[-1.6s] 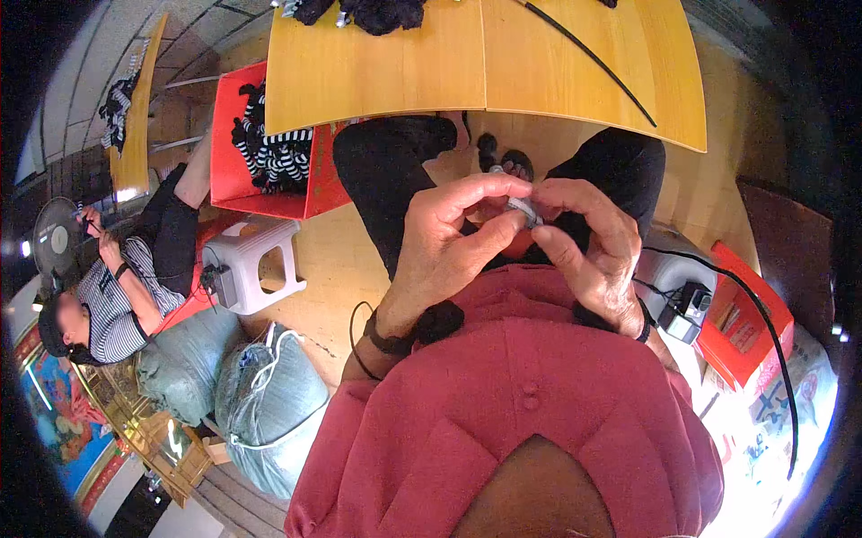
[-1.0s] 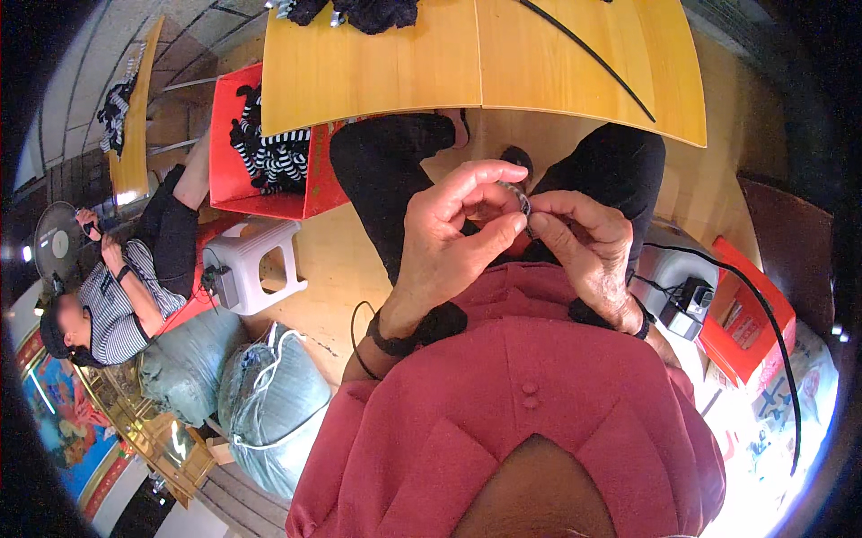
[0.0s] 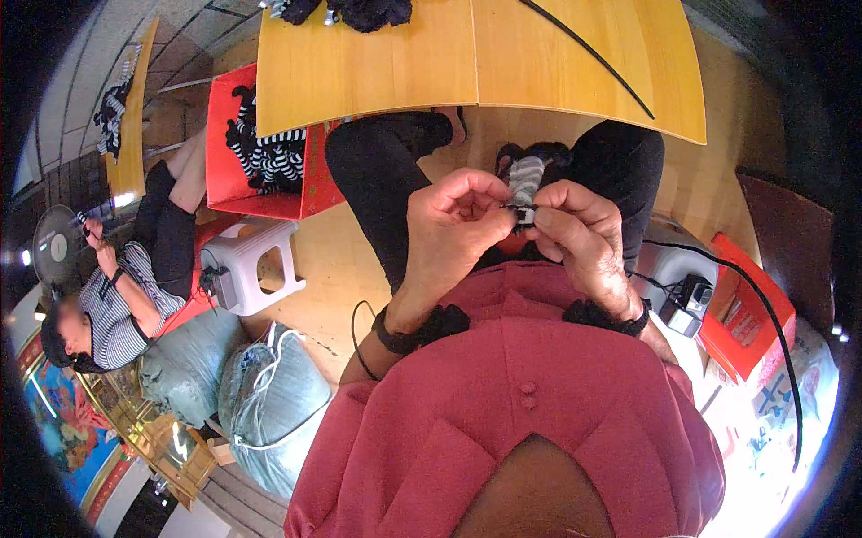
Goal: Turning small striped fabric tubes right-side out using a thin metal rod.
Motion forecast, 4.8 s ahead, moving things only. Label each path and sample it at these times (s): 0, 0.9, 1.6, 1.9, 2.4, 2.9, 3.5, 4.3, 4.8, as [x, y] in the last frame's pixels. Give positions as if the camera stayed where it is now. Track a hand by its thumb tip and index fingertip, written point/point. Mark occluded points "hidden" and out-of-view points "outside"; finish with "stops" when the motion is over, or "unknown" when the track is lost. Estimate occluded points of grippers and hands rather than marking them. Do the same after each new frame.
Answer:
black and white striped fabric tube: [524, 188] [515, 185] [517, 204] [505, 203] [502, 183] [523, 179] [515, 197] [515, 193] [535, 171]
left hand: [512, 215]/[503, 195] [509, 225]/[511, 207] [496, 206]/[497, 196] [488, 202]/[483, 194] [501, 216]/[496, 198] [502, 206]/[504, 192] [502, 208]/[488, 193] [507, 219]/[502, 180] [509, 199]/[504, 178]
right hand: [544, 209]/[536, 210] [535, 235]/[540, 225] [528, 224]/[520, 219] [523, 223]/[520, 216] [531, 205]/[524, 206] [516, 228]/[519, 224] [528, 206]/[534, 198] [534, 215]/[531, 190] [543, 204]/[551, 195]

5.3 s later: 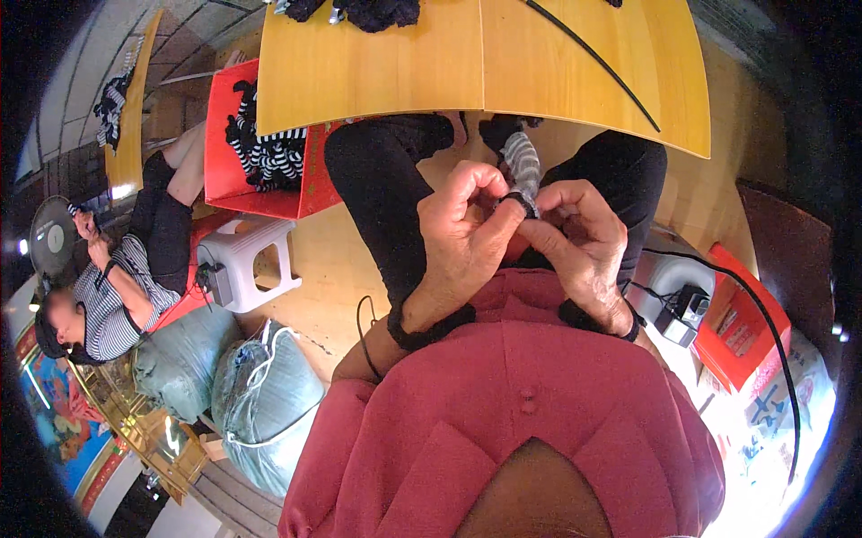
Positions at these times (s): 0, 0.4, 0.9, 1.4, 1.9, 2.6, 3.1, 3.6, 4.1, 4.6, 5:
black and white striped fabric tube: [523, 171] [518, 176] [509, 171] [525, 192] [532, 204] [526, 187] [540, 181] [525, 174] [539, 187] stops
left hand: [513, 197]/[501, 192] [508, 197]/[498, 194] [511, 199]/[505, 199] [527, 224]/[513, 203] [518, 204]/[518, 188] [517, 204]/[507, 172] [518, 189]/[519, 175] [513, 200]/[496, 176] [532, 211]/[520, 179] [512, 186]/[507, 169] [504, 211]/[506, 182]
right hand: [524, 230]/[542, 204] [523, 224]/[536, 190] [541, 210]/[539, 191] [550, 206]/[541, 194] [542, 238]/[539, 233] [558, 199]/[549, 196] [533, 219]/[548, 204] [549, 196]/[555, 183] [557, 209]/[572, 203] [551, 213]/[565, 205] [549, 206]/[561, 202]

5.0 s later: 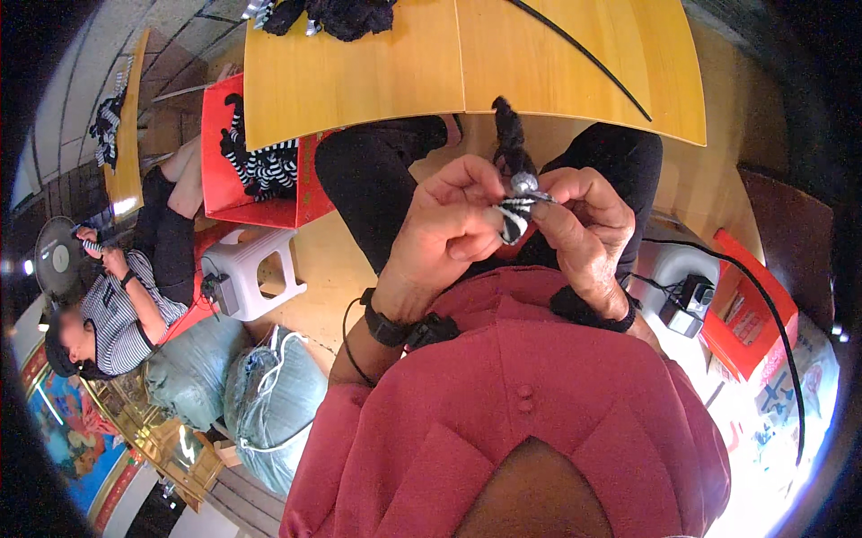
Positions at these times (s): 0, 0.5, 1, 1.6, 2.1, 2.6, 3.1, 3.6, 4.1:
black and white striped fabric tube: [517, 188] [518, 201] [526, 203] [521, 216] [524, 213] [532, 219] [524, 239] [501, 226] [540, 251]
left hand: [487, 216]/[487, 187] [493, 226]/[500, 192] [507, 210]/[511, 192] [500, 215]/[491, 200] [509, 212]/[506, 182] [509, 202]/[512, 186] [516, 208]/[509, 191] [497, 192]/[495, 171] [517, 224]/[530, 190]
right hand: [535, 207]/[547, 202] [544, 226]/[559, 219] [537, 229]/[548, 217] [537, 190]/[539, 190] [556, 211]/[556, 204] [567, 218]/[566, 214] [545, 192]/[547, 187] [537, 220]/[537, 218] [548, 184]/[548, 185]

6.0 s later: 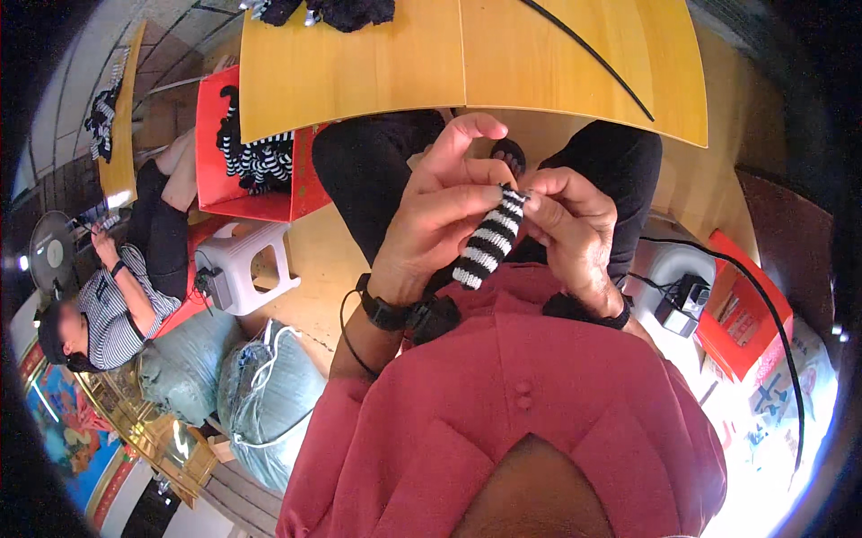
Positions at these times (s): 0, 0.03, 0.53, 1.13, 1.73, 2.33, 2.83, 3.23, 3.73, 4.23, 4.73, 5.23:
black and white striped fabric tube: [490, 238] [494, 237] [489, 218] [459, 142] [413, 143] [379, 127] [343, 132] [364, 140] [427, 160] [408, 170] [434, 172] [409, 150]
thin black metal rod: [593, 51] [593, 51] [593, 51] [593, 51] [563, 29] [504, 184] [500, 192] [515, 206] [535, 210] [534, 214] hidden hidden
left hand: [501, 191]/[499, 129] [503, 190]/[500, 128] [507, 181]/[496, 125] [441, 126]/[467, 108] [394, 105]/[412, 108] [319, 85]/[354, 98] [356, 89]/[382, 118] [385, 107]/[434, 138] [401, 97]/[418, 77] [352, 59]/[388, 95] [462, 111]/[472, 135] [392, 69]/[432, 89]
right hand: [531, 193]/[531, 191] [530, 196]/[531, 192] [543, 199]/[542, 175] [578, 148]/[578, 122] [637, 94]/[636, 89] [579, 222]/[575, 208] [563, 236]/[555, 222] [553, 238]/[548, 229] [554, 227]/[547, 217] [562, 236]/[560, 222] [549, 237]/[540, 231] [550, 228]/[542, 220]

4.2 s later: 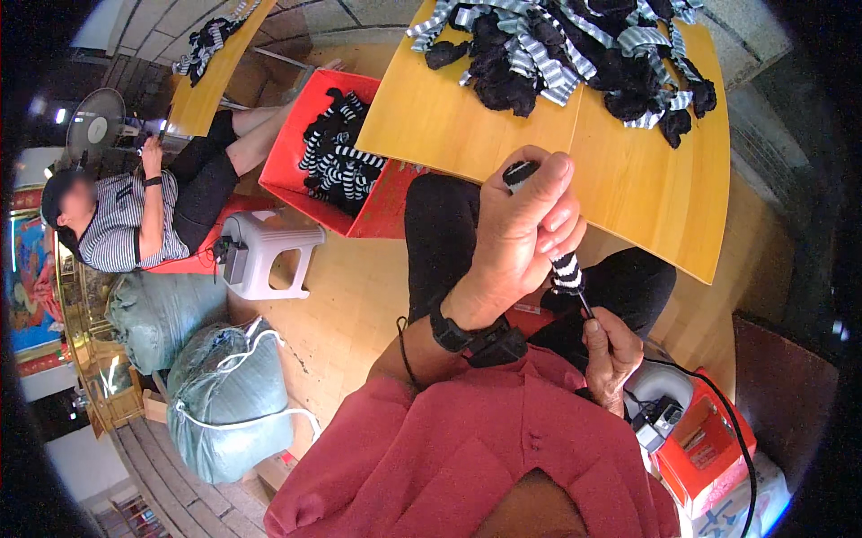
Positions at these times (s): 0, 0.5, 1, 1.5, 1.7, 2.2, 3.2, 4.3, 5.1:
black and white striped fabric tube: [552, 235] [563, 242] [552, 223] [565, 241] [569, 240] [562, 242] [544, 222] [556, 237] [563, 252]
left hand: [552, 156]/[558, 187] [596, 216]/[589, 230] [568, 174]/[577, 194] [607, 237]/[621, 233] [607, 243]/[619, 239] [540, 172]/[560, 163] [558, 224]/[579, 226] [574, 245]/[597, 237] [559, 208]/[582, 197]
right hand: [591, 323]/[592, 312] [585, 319]/[579, 314] [587, 313]/[581, 306] [587, 308]/[586, 283] [586, 307]/[576, 285] [593, 314]/[594, 295] [597, 321]/[598, 312] [594, 317]/[592, 309] [604, 316]/[608, 309]

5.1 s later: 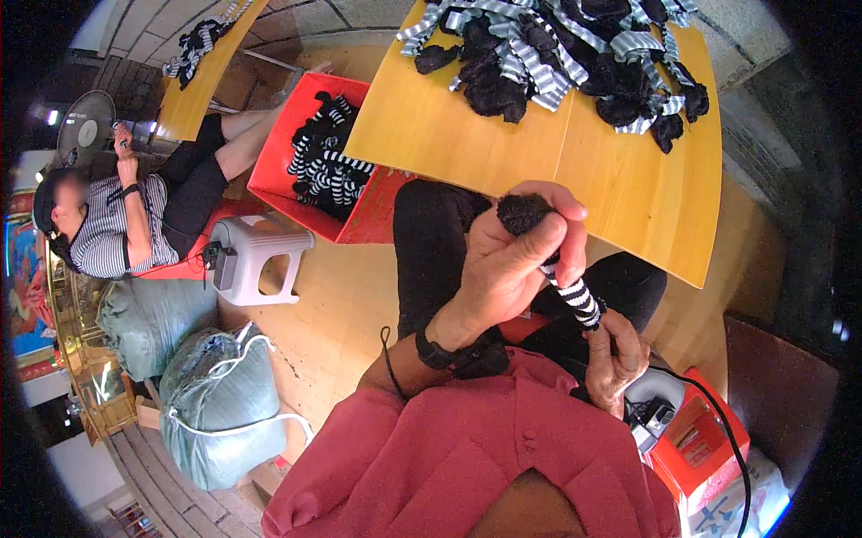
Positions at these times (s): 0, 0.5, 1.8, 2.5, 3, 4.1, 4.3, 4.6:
black and white striped fabric tube: [554, 266] [558, 268] [531, 224] [541, 228] [558, 237] [540, 231] [558, 238] [579, 251]
left hand: [550, 222]/[573, 210] [554, 218]/[580, 219] [489, 166]/[536, 146] [546, 224]/[581, 219] [573, 247]/[604, 226] [509, 191]/[519, 170] [525, 206]/[524, 186] [543, 233]/[549, 203]
right hand: [594, 323]/[598, 316] [584, 324]/[579, 321] [597, 328]/[599, 318] [583, 330]/[583, 320] [583, 312]/[585, 305] [581, 320]/[582, 312] stops

